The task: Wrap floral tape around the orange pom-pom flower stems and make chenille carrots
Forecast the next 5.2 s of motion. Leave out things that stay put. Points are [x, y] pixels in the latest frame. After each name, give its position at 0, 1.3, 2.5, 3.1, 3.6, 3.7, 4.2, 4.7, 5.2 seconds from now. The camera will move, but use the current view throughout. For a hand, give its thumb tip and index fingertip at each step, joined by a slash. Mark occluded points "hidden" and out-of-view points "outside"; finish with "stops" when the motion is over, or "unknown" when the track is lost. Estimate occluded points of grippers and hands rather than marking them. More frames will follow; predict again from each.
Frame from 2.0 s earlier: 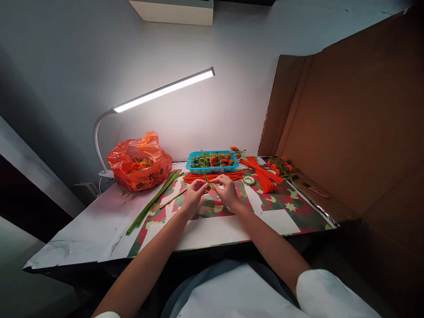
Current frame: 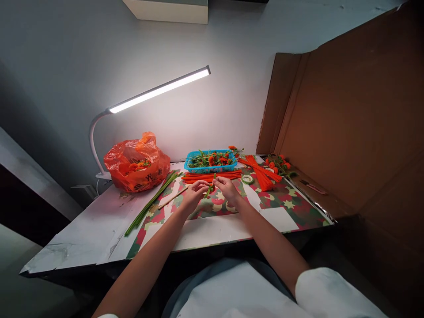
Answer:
right hand: [213, 179]/[218, 187] [210, 186]/[212, 189] [213, 183]/[214, 187] [211, 186]/[214, 189] [207, 191]/[210, 196] [207, 192]/[210, 196] [208, 192]/[213, 195] stops

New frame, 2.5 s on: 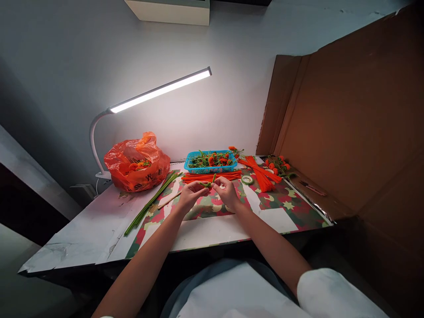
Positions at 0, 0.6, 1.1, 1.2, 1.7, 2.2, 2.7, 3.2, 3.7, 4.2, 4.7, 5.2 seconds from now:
right hand: [213, 184]/[214, 187] [211, 186]/[214, 190] [207, 191]/[210, 196] [207, 192]/[210, 196] [207, 192]/[212, 196] [208, 192]/[211, 195] [210, 193]/[213, 197] [210, 189]/[211, 191] [208, 186]/[208, 190] [211, 186]/[210, 189] [209, 186]/[209, 189] [207, 181]/[207, 188]

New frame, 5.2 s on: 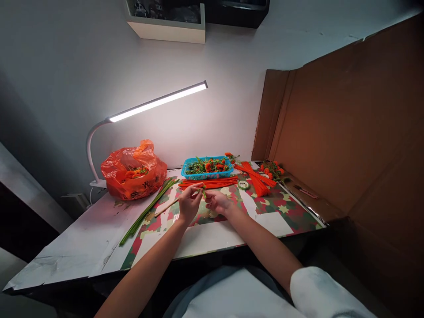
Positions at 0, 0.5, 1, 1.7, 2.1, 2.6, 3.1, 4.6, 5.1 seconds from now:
right hand: [205, 187]/[205, 194] [204, 192]/[204, 192] [204, 190]/[203, 194] [210, 188]/[210, 193] [210, 190]/[210, 197] [210, 190]/[210, 198] [209, 191]/[207, 194] [209, 196]/[204, 196] [206, 195]/[207, 196]

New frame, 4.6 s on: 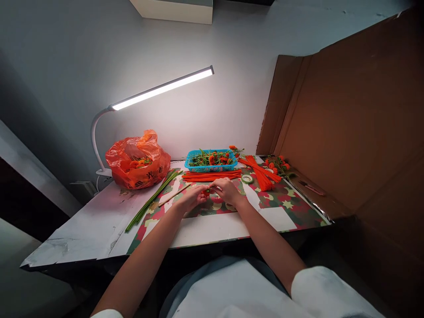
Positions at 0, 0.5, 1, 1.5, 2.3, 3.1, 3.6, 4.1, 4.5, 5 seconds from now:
left hand: [209, 187]/[209, 189] [211, 188]/[208, 188] [209, 192]/[207, 192] [211, 190]/[207, 193] [209, 187]/[207, 191] [210, 198]/[209, 199] [208, 191]/[207, 194] [210, 193]/[208, 196] [210, 194]/[207, 197] [209, 190]/[206, 193]
right hand: [211, 188]/[207, 189] [209, 187]/[210, 189] [211, 191]/[210, 191] [209, 192]/[213, 195] [214, 187]/[209, 180] [211, 191]/[219, 196] [211, 191]/[209, 190] [213, 189]/[213, 194] [210, 190]/[217, 196] [209, 190]/[209, 189]

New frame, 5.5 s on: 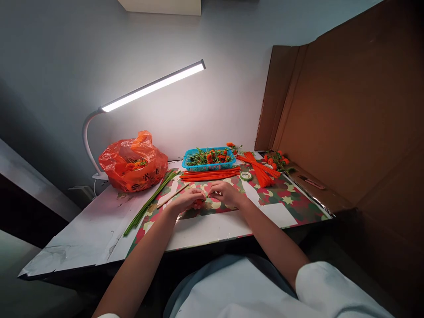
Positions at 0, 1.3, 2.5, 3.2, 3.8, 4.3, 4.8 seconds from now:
green chenille pipe cleaner: [208, 195] [208, 189] [207, 189] [208, 182] stops
left hand: [207, 197]/[204, 200] [208, 187]/[206, 185] [207, 187]/[206, 187] [207, 184]/[207, 179] [208, 186]/[208, 185] stops
right hand: [208, 195]/[208, 200] [210, 185]/[210, 189] [210, 188]/[212, 194] [208, 186]/[210, 188] [210, 186]/[209, 189] [211, 180]/[212, 186] [210, 185]/[210, 190]

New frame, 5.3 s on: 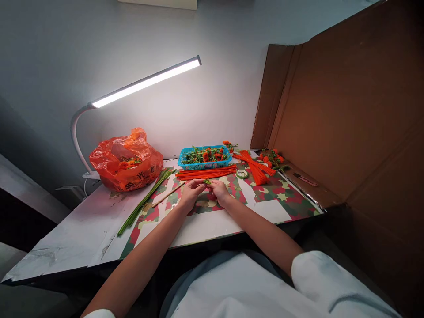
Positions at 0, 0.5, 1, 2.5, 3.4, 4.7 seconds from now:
green chenille pipe cleaner: [207, 183] [205, 186] [204, 194] [203, 189] [205, 186] [202, 182]
left hand: [206, 185]/[204, 181] [206, 187]/[203, 189] [204, 189]/[204, 191] [204, 188]/[203, 187] [205, 184]/[206, 182] [202, 180]/[202, 177]
right hand: [205, 180]/[208, 189] [208, 188]/[206, 191] [207, 189]/[205, 192] [205, 189]/[204, 193] [208, 185]/[207, 191] [203, 186]/[207, 190]

